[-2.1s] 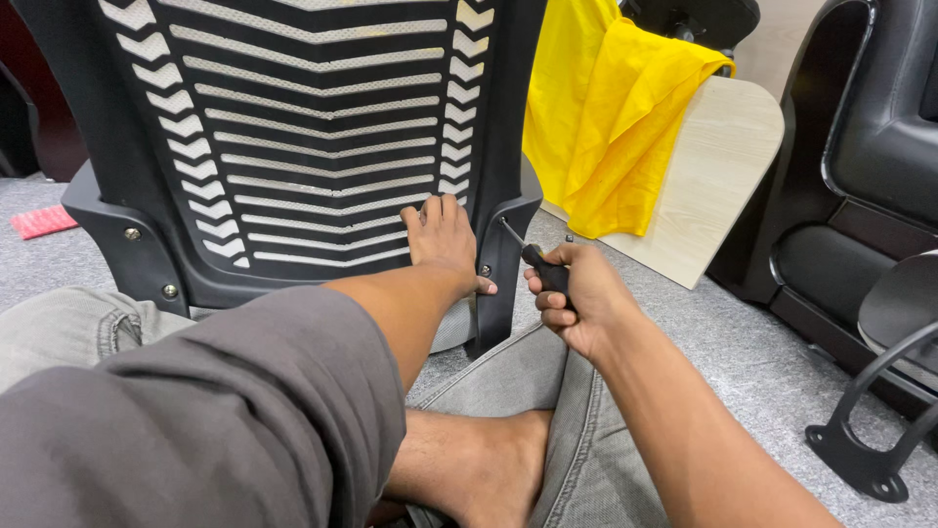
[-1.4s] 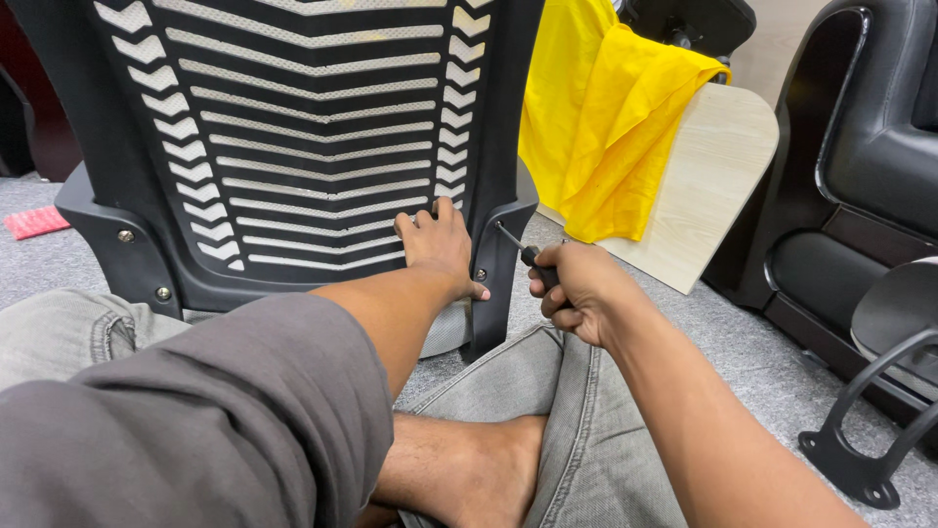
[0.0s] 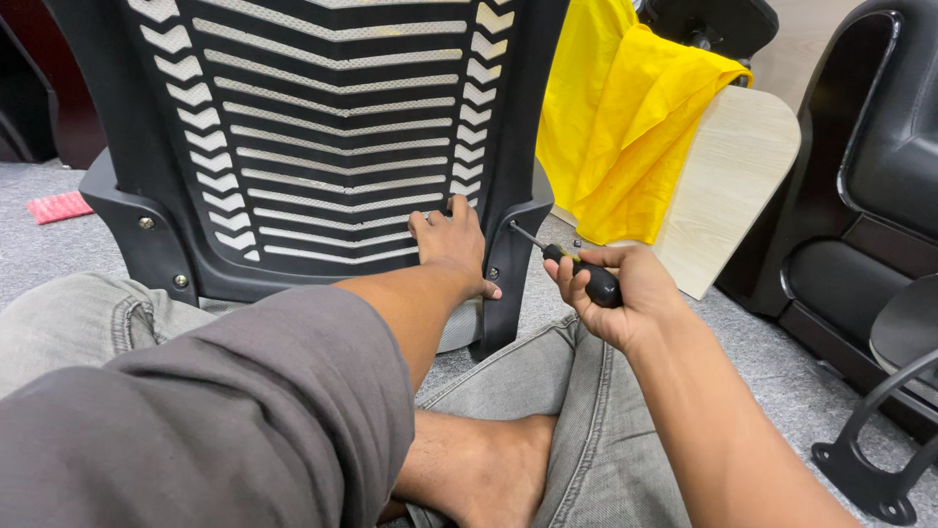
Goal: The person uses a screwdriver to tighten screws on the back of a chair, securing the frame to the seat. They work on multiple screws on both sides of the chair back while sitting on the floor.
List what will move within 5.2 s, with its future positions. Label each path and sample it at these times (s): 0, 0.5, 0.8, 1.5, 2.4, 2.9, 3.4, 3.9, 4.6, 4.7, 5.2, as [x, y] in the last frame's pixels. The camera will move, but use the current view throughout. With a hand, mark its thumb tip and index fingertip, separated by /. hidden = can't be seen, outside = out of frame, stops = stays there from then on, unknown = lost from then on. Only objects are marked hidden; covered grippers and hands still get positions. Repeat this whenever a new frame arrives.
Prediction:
black and yellow screwdriver: [576, 268] [544, 250] [546, 254] [534, 254] [567, 262] [536, 253] [572, 256] [536, 251] [563, 267] stops
left hand: [496, 303]/[456, 219] [495, 303]/[456, 220] [495, 303]/[454, 221] [495, 302]/[454, 218] [495, 303]/[455, 221] [496, 303]/[455, 218] [496, 303]/[454, 219] [496, 302]/[454, 220] [519, 240]/[460, 209] [515, 237]/[459, 208] [513, 231]/[473, 213]
right hand: [591, 255]/[570, 269] [561, 260]/[554, 272] [556, 270]/[562, 269] [533, 271]/[537, 276] [571, 248]/[557, 251] [549, 265]/[545, 273] [582, 241]/[569, 247] [551, 257]/[552, 266] [560, 266]/[584, 253] [552, 268]/[583, 254] [565, 293]/[561, 264]

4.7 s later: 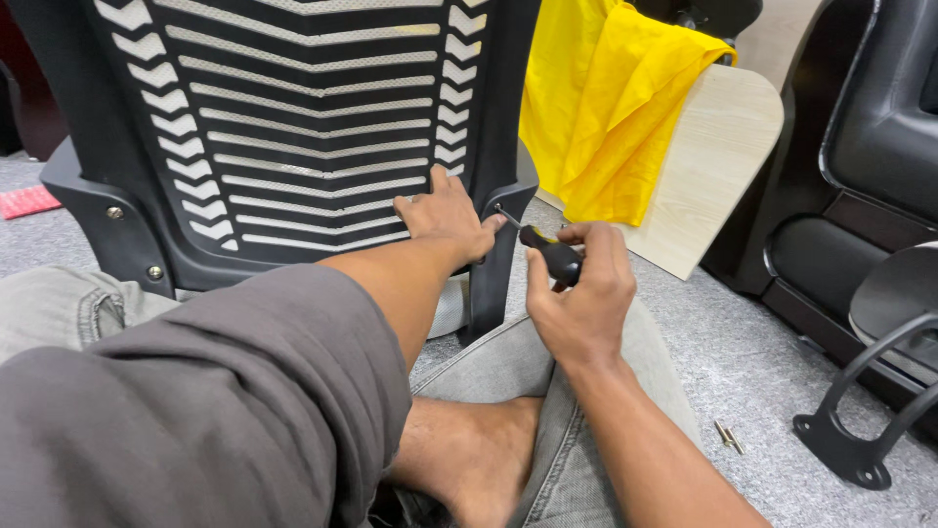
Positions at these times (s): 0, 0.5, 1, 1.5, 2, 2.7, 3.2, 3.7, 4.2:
left hand: [500, 222]/[443, 194] [497, 217]/[457, 199] [500, 219]/[463, 195] stops
right hand: [536, 252]/[567, 237] [550, 277]/[545, 248] [531, 267]/[549, 243] [526, 269]/[536, 246] [528, 271]/[540, 251] [549, 291]/[538, 256] [558, 287]/[547, 251] [528, 272]/[535, 248] [537, 262]/[553, 242]

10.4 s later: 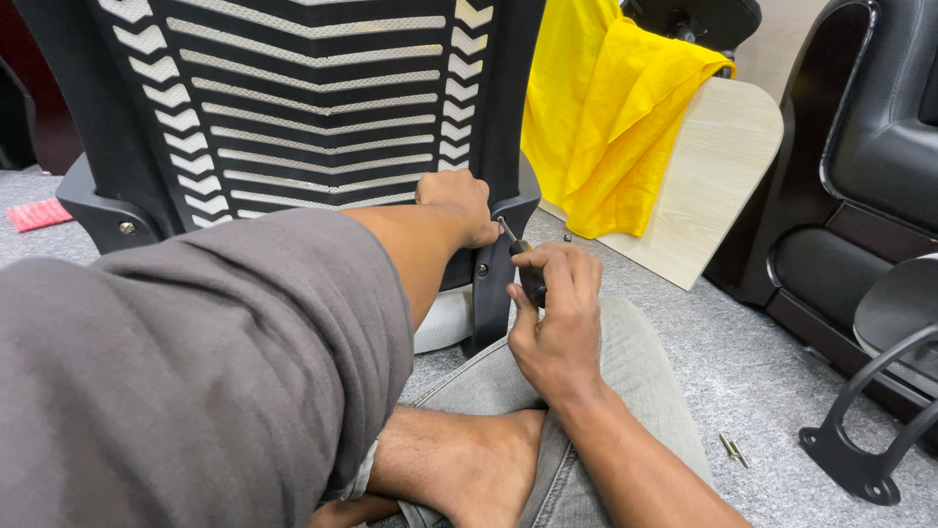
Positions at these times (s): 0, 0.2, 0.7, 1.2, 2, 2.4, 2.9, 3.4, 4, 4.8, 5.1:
right hand: [519, 288]/[522, 262] [523, 292]/[522, 259] [528, 286]/[538, 260] [521, 298]/[523, 269] [525, 293]/[525, 266] [520, 281]/[535, 265] [522, 291]/[538, 265] [512, 290]/[521, 267] [520, 278]/[534, 260] [545, 303]/[531, 264] [529, 270]/[558, 251]

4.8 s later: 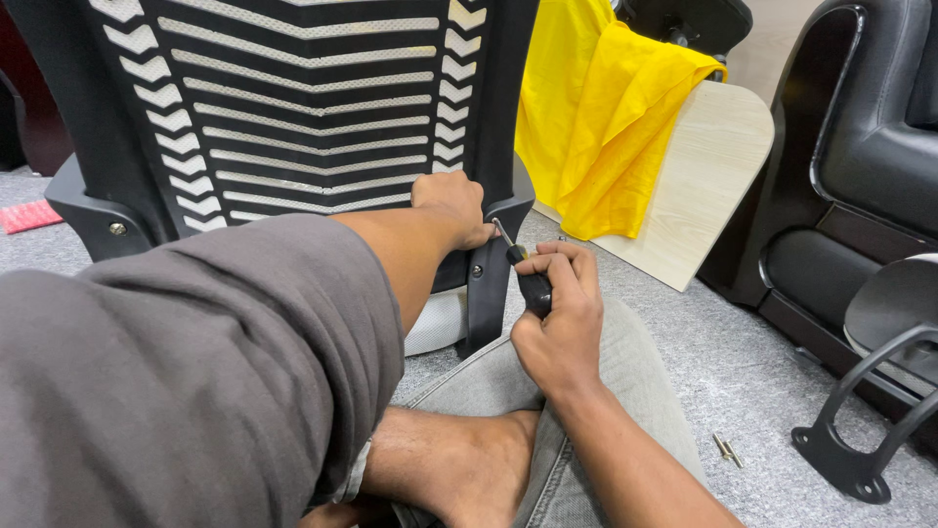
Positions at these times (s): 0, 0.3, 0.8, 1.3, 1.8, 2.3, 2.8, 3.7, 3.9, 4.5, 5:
right hand: [540, 304]/[525, 266] [523, 271]/[552, 253] [522, 282]/[532, 264] [520, 279]/[535, 262] [525, 298]/[536, 269] [523, 296]/[531, 266] [532, 297]/[542, 260] [532, 292]/[534, 259] [526, 282]/[541, 257] [521, 300]/[528, 262] [533, 314]/[511, 282]

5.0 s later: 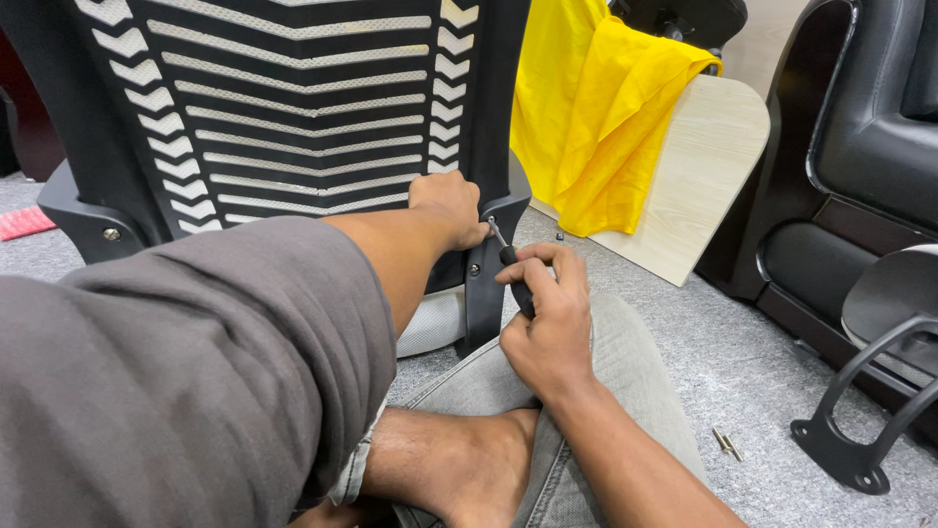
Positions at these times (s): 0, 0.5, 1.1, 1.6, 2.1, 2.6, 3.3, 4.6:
right hand: [530, 313]/[508, 280] [530, 303]/[509, 283] [518, 298]/[517, 269] [518, 297]/[513, 272] [514, 294]/[512, 267] [521, 287]/[526, 261] [521, 291]/[518, 268] [509, 294]/[510, 267]

